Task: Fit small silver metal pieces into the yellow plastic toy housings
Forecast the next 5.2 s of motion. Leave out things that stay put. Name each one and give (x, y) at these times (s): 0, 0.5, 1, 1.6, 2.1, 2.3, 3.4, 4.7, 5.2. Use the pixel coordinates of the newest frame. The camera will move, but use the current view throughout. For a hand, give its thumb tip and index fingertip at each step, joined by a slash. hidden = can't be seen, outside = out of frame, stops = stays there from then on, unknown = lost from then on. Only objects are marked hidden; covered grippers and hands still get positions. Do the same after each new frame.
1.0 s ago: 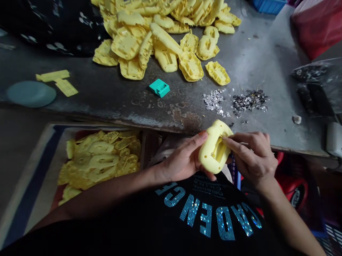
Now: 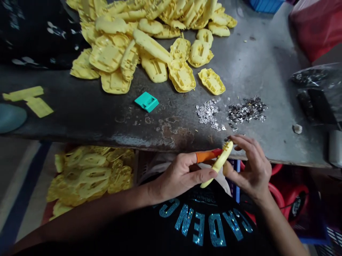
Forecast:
yellow plastic toy housing: (217, 164) (220, 156) (196, 135) (194, 140) (199, 152) (200, 154) (209, 167) (213, 170) (218, 168)
small silver metal piece: hidden hidden hidden hidden (225, 146) (221, 148) (219, 159) (223, 164) (226, 164)
left hand: (220, 173)/(222, 153) (220, 164)/(222, 153) (190, 134)/(197, 115) (185, 133)/(202, 131) (190, 141)/(208, 142) (191, 144)/(208, 143) (201, 155)/(219, 152) (209, 163)/(219, 149) (216, 172)/(220, 149)
right hand: (222, 159)/(228, 139) (225, 156)/(233, 133) (230, 110)/(230, 111) (228, 146)/(223, 143) (225, 147)/(225, 147) (224, 147)/(226, 149) (224, 165)/(219, 165) (227, 168)/(225, 167) (226, 162)/(228, 168)

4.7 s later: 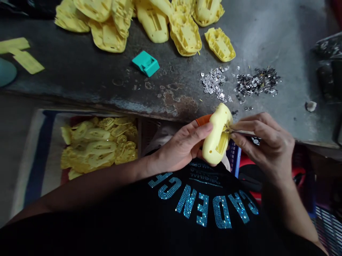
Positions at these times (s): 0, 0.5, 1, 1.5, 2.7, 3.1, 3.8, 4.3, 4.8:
yellow plastic toy housing: (217, 134) (222, 134) (218, 134) (219, 137) (224, 139) (219, 124) hidden hidden hidden
yellow plastic toy housing: (220, 44) (220, 44) (220, 44) (220, 44) (220, 44) (220, 44) (220, 38) (203, 151) (205, 127)
left hand: (214, 122)/(224, 117) (221, 135)/(226, 116) (216, 122)/(226, 119) (217, 124)/(228, 120) (228, 145)/(229, 122) (207, 146)/(217, 121) unknown
right hand: (232, 134)/(230, 131) (231, 130)/(233, 135) (234, 132)/(240, 135) (230, 135)/(235, 135) (226, 138)/(229, 112) (221, 124)/(233, 95) (219, 42)/(225, 46) (217, 161)/(210, 155) (246, 110)/(245, 108)

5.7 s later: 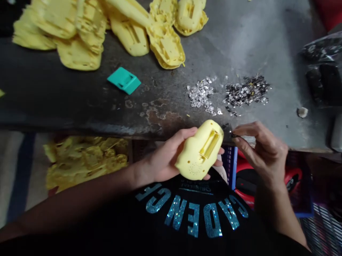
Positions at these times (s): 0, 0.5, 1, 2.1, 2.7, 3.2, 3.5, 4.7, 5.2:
yellow plastic toy housing: (200, 150) (197, 169) (203, 174) (202, 170) (204, 176) (198, 169) (169, 126) (185, 146) (196, 157)
small silver metal piece: (232, 134) (220, 145) (220, 149) hidden hidden hidden hidden hidden hidden
small silver metal piece: hidden hidden hidden hidden hidden hidden (220, 112) (209, 140) (214, 157)
left hand: (199, 126)/(219, 141) (200, 140)/(222, 157) (209, 146)/(228, 150) (206, 148)/(217, 141) (205, 184)/(215, 158) (176, 183)/(187, 126) (163, 134)/(172, 105) (171, 142)/(198, 124) (182, 153)/(208, 136)
right hand: (233, 139)/(233, 136) (225, 150)/(221, 149) (229, 158)/(220, 153) (220, 154)/(219, 142) (220, 158)/(224, 151) (207, 145)/(205, 141) (221, 111)/(224, 114) (211, 136)/(213, 138) (217, 158)/(221, 163)

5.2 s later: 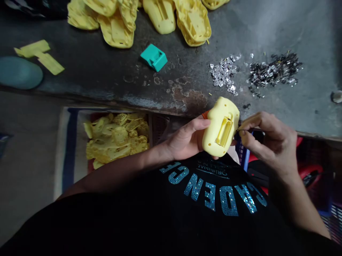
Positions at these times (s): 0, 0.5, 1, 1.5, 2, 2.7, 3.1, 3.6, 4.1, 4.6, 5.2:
yellow plastic toy housing: (221, 127) (224, 132) (225, 134) (226, 133) (229, 134) (231, 131) (203, 98) (200, 100) (200, 103) (199, 107) (205, 108)
small silver metal piece: (237, 130) (237, 126) (237, 126) (235, 122) hidden hidden hidden hidden hidden hidden hidden
small silver metal piece: hidden hidden hidden hidden hidden hidden hidden hidden hidden (234, 78) (242, 87)
left hand: (211, 119)/(231, 112) (217, 122)/(236, 116) (222, 124)/(238, 117) (221, 120)/(237, 121) (228, 131)/(235, 119) (225, 132)/(229, 121) (195, 91)/(208, 81) (189, 92)/(204, 88) (190, 90)/(207, 91) (190, 94)/(210, 96) (190, 90)/(216, 99)
right hand: (240, 132)/(244, 136) (241, 128)/(244, 131) (239, 127)/(241, 131) (239, 129)/(236, 126) (235, 130)/(238, 110) (237, 130)/(247, 106) (248, 73)/(244, 74) (245, 81)/(242, 86) (240, 77)/(237, 79) (238, 80)/(237, 82) (241, 89)/(241, 90)

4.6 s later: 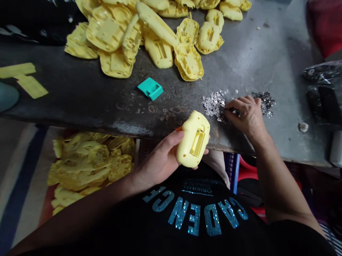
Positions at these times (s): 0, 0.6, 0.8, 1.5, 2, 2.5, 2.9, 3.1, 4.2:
yellow plastic toy housing: (193, 139) (198, 140) (204, 147) (221, 167) (221, 164) (221, 164) (227, 166) (228, 167) hidden
small silver metal piece: (223, 108) (230, 119) (231, 139) (231, 160) (230, 161) (229, 158) hidden hidden hidden
left hand: (185, 129)/(203, 128) (185, 126)/(208, 130) (195, 132)/(215, 137) (218, 153)/(234, 156) (218, 149)/(235, 151) (217, 153)/(232, 155) (232, 175)/(231, 148) (233, 183)/(233, 151) unknown
right hand: (226, 110)/(226, 111) (230, 121)/(230, 122) (230, 144)/(232, 141) (236, 165)/(226, 165) (242, 164)/(234, 164) (238, 165)/(230, 162) (231, 163)/(233, 140) (228, 163)/(232, 142) (202, 71)/(200, 72)

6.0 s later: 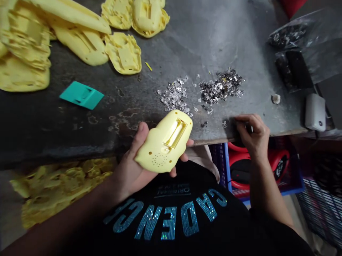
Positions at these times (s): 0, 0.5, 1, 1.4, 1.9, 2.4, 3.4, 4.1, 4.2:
yellow plastic toy housing: (165, 142) (191, 149) (196, 159) (197, 160) (200, 158) (205, 161) (178, 147) (162, 135) (162, 135)
small silver metal piece: (234, 120) (221, 132) (201, 147) (203, 150) (207, 149) hidden hidden (151, 159) (151, 159)
left hand: (147, 119)/(185, 126) (171, 135)/(203, 141) (165, 152)/(203, 153) (166, 153)/(207, 155) (171, 150)/(210, 153) (191, 188)/(201, 143) (157, 189)/(167, 129) (115, 133)/(161, 122) (113, 136)/(161, 122)
right hand: (237, 122)/(233, 122) (223, 135)/(221, 133) (208, 152)/(199, 154) (211, 153)/(201, 157) (215, 154)/(207, 155) (204, 157)/(204, 147) (208, 131)/(206, 129) (205, 116)/(204, 117) (196, 116)/(195, 116)

